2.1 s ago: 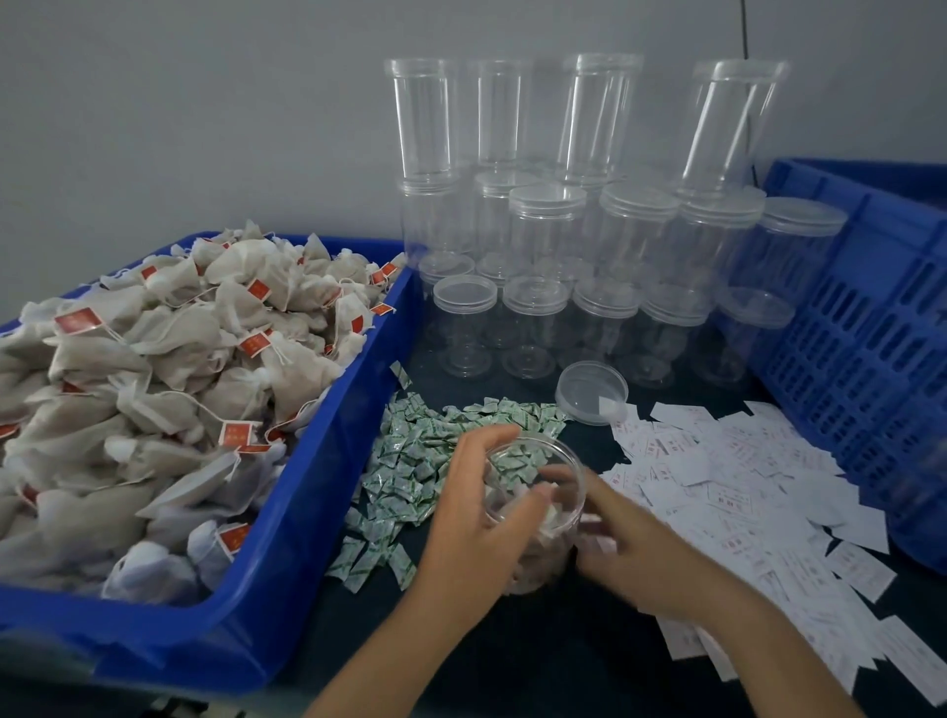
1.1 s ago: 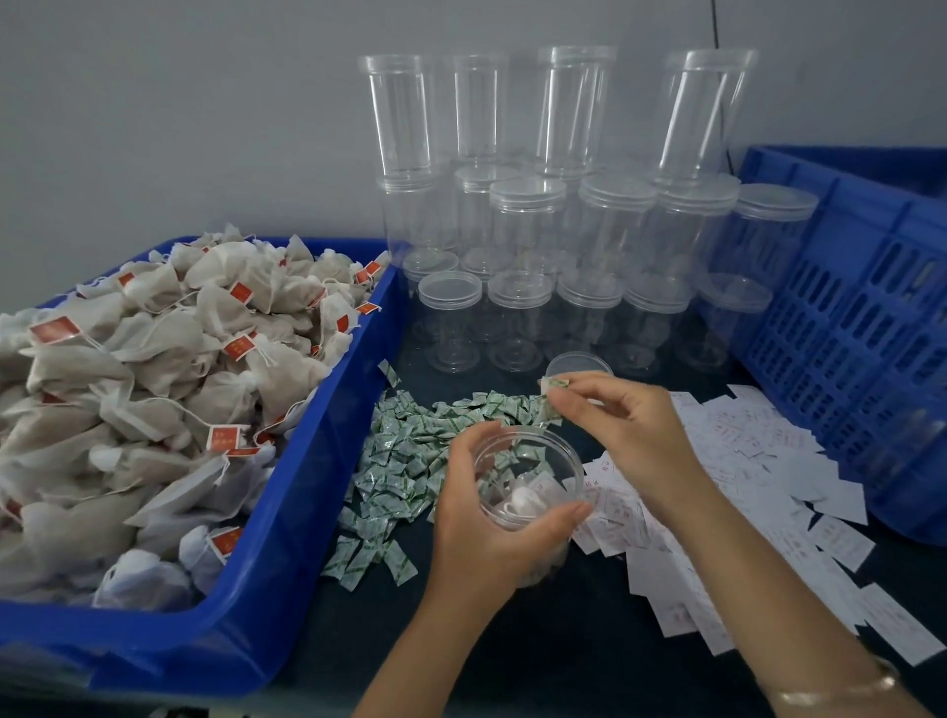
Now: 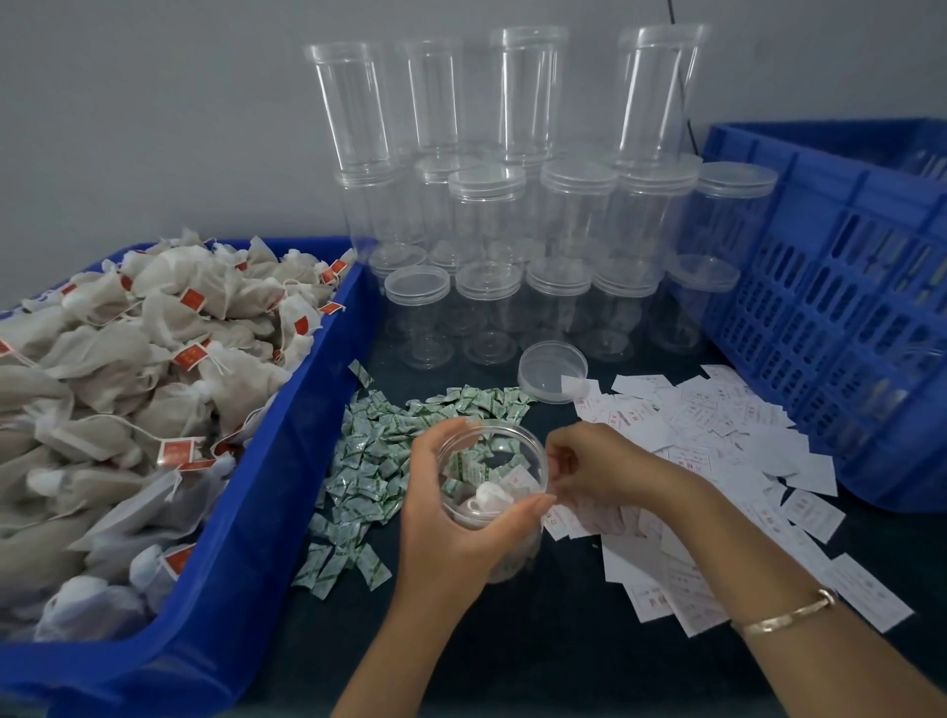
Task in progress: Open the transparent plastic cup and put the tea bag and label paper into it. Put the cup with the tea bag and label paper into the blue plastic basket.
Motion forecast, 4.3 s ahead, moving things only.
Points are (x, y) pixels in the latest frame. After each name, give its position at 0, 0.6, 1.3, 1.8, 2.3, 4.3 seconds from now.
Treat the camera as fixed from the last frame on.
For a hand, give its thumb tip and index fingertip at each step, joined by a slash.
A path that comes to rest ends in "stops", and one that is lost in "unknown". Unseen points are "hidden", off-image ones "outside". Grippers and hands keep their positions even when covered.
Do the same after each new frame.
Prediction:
transparent plastic cup: (496, 497) (493, 499) (483, 497) (491, 498) (602, 388) hidden
white label paper: hidden (535, 389) (523, 442) (514, 483) (607, 373) hidden
left hand: (554, 504)/(483, 423) (552, 498)/(475, 421) (547, 507)/(480, 423) (558, 584)/(465, 454) (619, 476)/(566, 328) (909, 274)/outside
right hand: (545, 496)/(554, 480) (548, 382)/(550, 374) (491, 465)/(498, 456) (468, 549)/(477, 443) (587, 503)/(578, 295) (935, 199)/(910, 195)

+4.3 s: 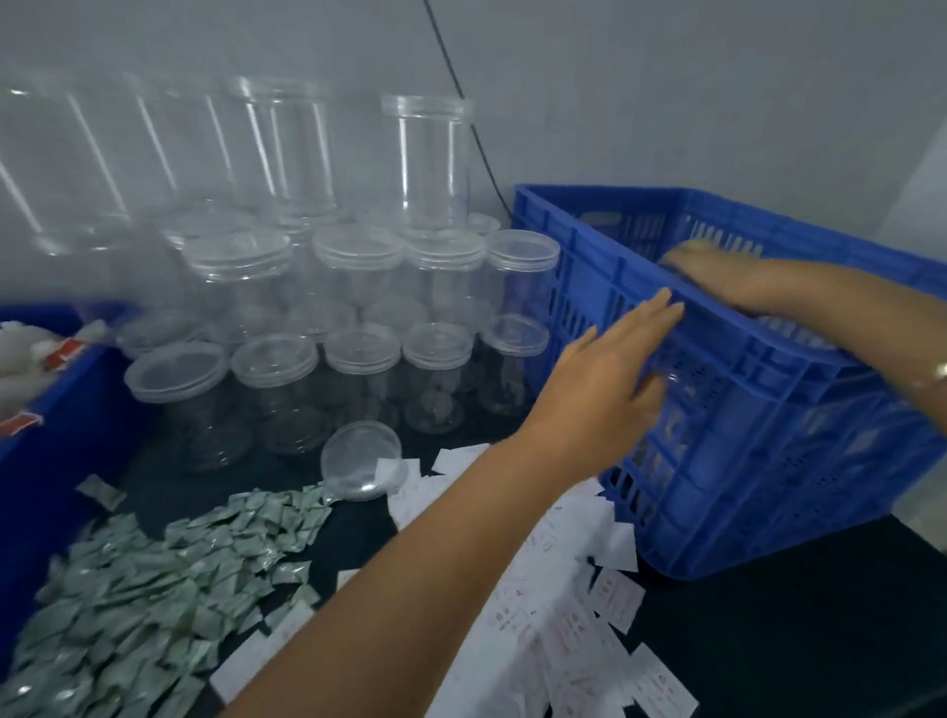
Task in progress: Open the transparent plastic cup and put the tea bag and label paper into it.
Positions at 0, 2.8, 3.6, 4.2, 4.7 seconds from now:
transparent plastic cup: (197, 415) hidden (279, 647) (173, 668) (164, 646)
clear round lid: (176, 370) hidden (227, 625) (178, 493) (170, 478)

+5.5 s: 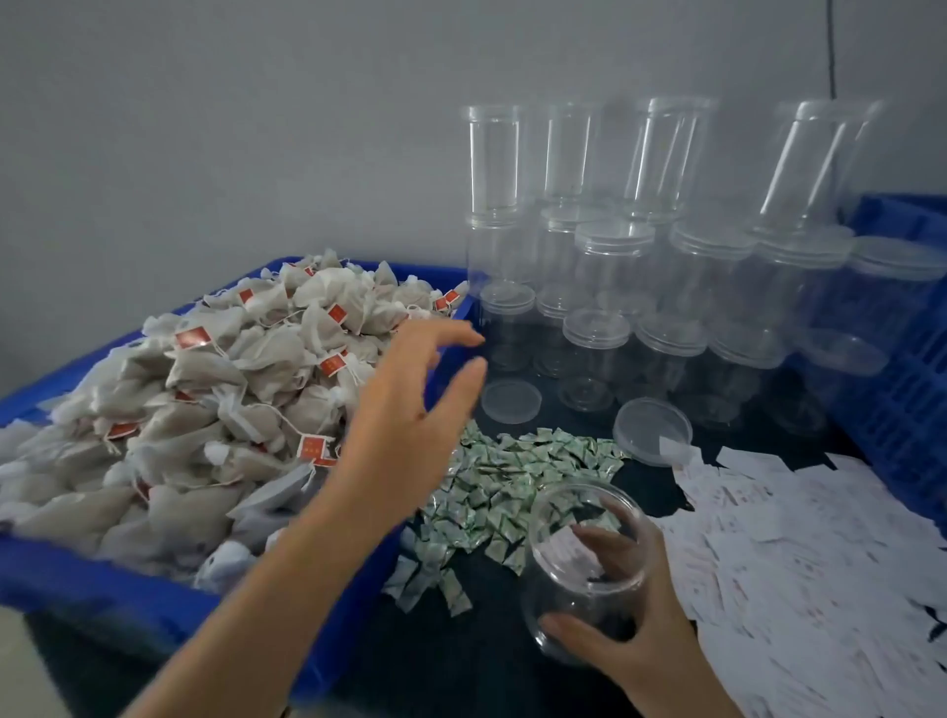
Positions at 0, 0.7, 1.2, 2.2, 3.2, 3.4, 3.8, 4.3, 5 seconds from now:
white tea bag: hidden hidden (423, 280) (590, 591) (584, 614) hidden hidden hidden hidden
white tea bag: hidden hidden hidden (389, 343) (584, 575) (584, 576) (587, 577) hidden hidden
white tea bag: hidden hidden hidden hidden (424, 324) (421, 332) (416, 321) (586, 519) (595, 591)
left hand: (480, 359)/(488, 335) (356, 317)/(336, 319) (409, 224)/(406, 218) (386, 334)/(386, 318) (430, 329)/(432, 295) (424, 342)/(416, 350) (409, 294)/(408, 302) (571, 427)/(578, 418) (450, 300)/(458, 299)
right hand: (540, 659)/(591, 505) (532, 629)/(594, 501) (537, 638)/(599, 506) (536, 632)/(600, 501) (532, 629)/(593, 502) (532, 624)/(594, 500) (533, 624)/(596, 497) (528, 620)/(589, 496) (536, 619)/(598, 496)

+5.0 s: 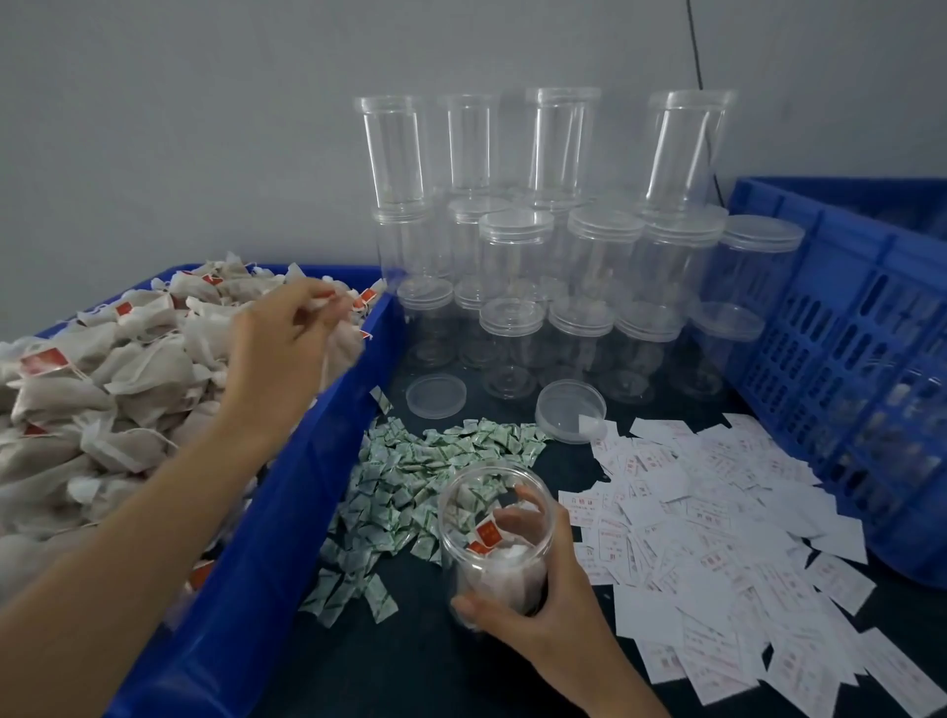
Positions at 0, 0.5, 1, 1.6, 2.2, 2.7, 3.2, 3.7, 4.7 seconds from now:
small green sachet: hidden hidden hidden hidden hidden hidden hidden (511, 449) (508, 542)
white tea bag: (340, 343) (475, 522) (483, 522) (481, 519) (477, 527) hidden hidden hidden hidden
white tea bag: hidden hidden hidden (324, 314) (491, 471) (512, 526) stops
left hand: (343, 298)/(353, 296) (440, 359)/(453, 332) (284, 378)/(280, 334) (301, 282)/(305, 287) (504, 487)/(509, 415) (574, 579)/(530, 452) (557, 560)/(533, 458) (557, 556)/(529, 471) (558, 556)/(528, 460)
right hand: (451, 611)/(508, 480) (450, 609)/(509, 477) (449, 615)/(512, 475) (448, 610)/(511, 477) (448, 602)/(505, 476) (513, 629)/(499, 482) (491, 488)/(491, 485) (501, 467)/(516, 447) (646, 494)/(644, 480)

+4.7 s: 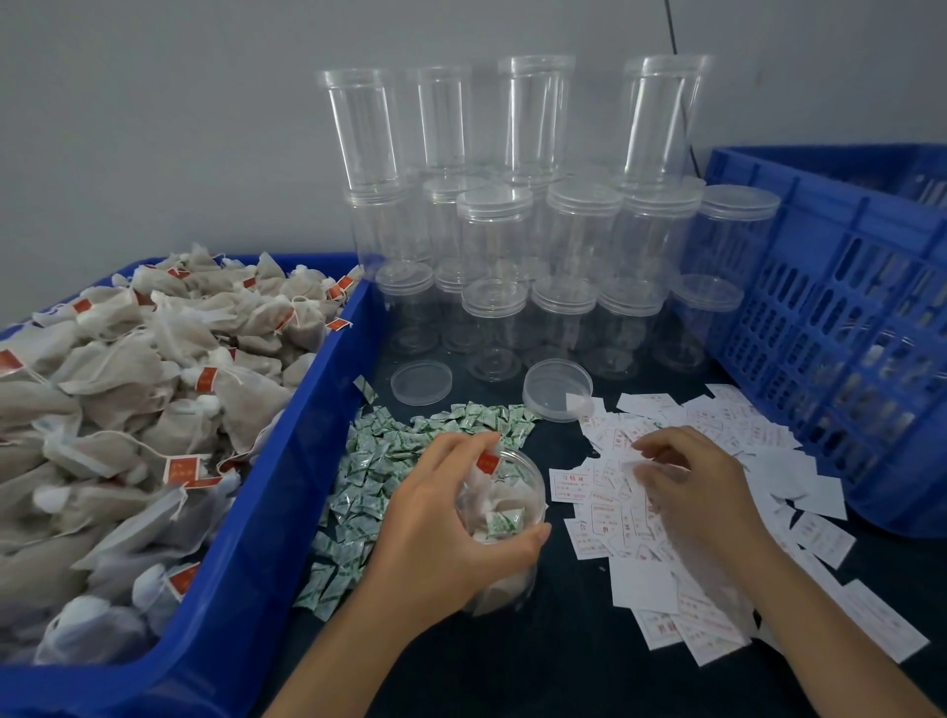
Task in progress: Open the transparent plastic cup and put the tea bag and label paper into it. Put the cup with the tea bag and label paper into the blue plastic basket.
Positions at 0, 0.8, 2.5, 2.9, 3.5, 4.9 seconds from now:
transparent plastic cup: (660, 121) (660, 121) (660, 121) (660, 121) (660, 121) (597, 426)
clear round lid: (667, 65) (667, 65) (667, 65) (667, 65) (667, 65) (599, 337)
left hand: (554, 533)/(519, 440) (558, 531)/(523, 434) (854, 223)/(893, 167) (833, 245)/(888, 183) (794, 299)/(837, 227) (625, 462)/(600, 346)
right hand: (635, 467)/(633, 453) (492, 462)/(494, 439) (873, 221)/(904, 228) unknown

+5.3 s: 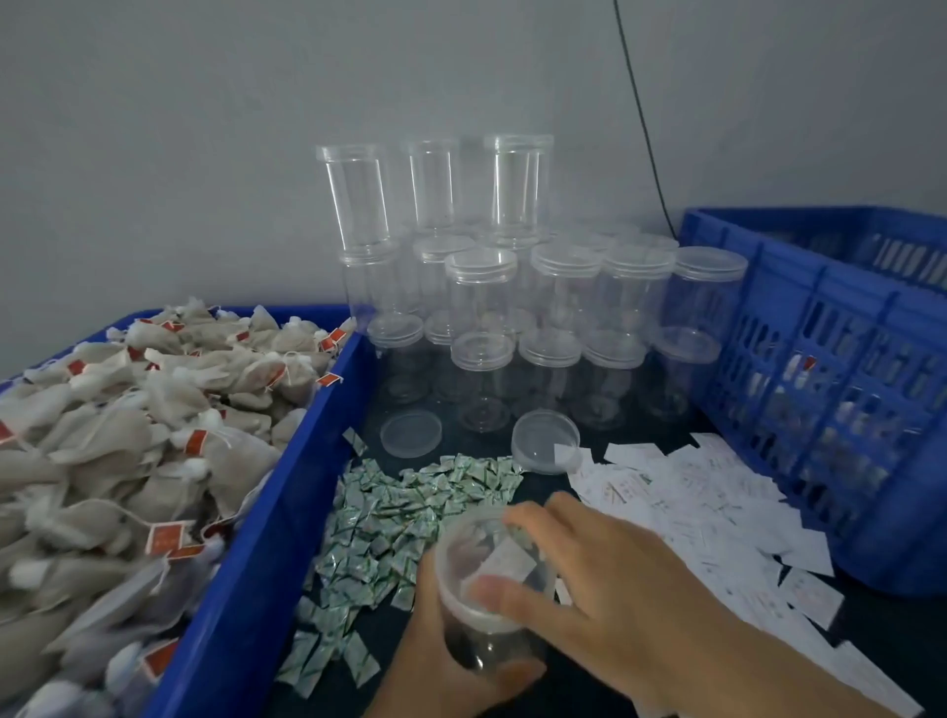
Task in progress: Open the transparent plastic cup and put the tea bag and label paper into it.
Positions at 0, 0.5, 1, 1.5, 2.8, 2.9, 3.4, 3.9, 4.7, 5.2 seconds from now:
transparent plastic cup: (496, 600) (500, 573) (504, 570) (512, 565) hidden hidden (508, 570) (472, 581) stops
clear round lid: (496, 563) (499, 539) (501, 527) (505, 526) (414, 428) stops
white tea bag: hidden hidden hidden hidden hidden hidden hidden hidden (438, 468) (481, 596)
left hand: (540, 673)/(486, 544) (540, 641)/(503, 530) (541, 635)/(501, 527) (540, 635)/(499, 520) unknown
right hand: (478, 635)/(482, 544) (519, 593)/(453, 533) (485, 627)/(419, 500) (461, 597)/(482, 499) unknown

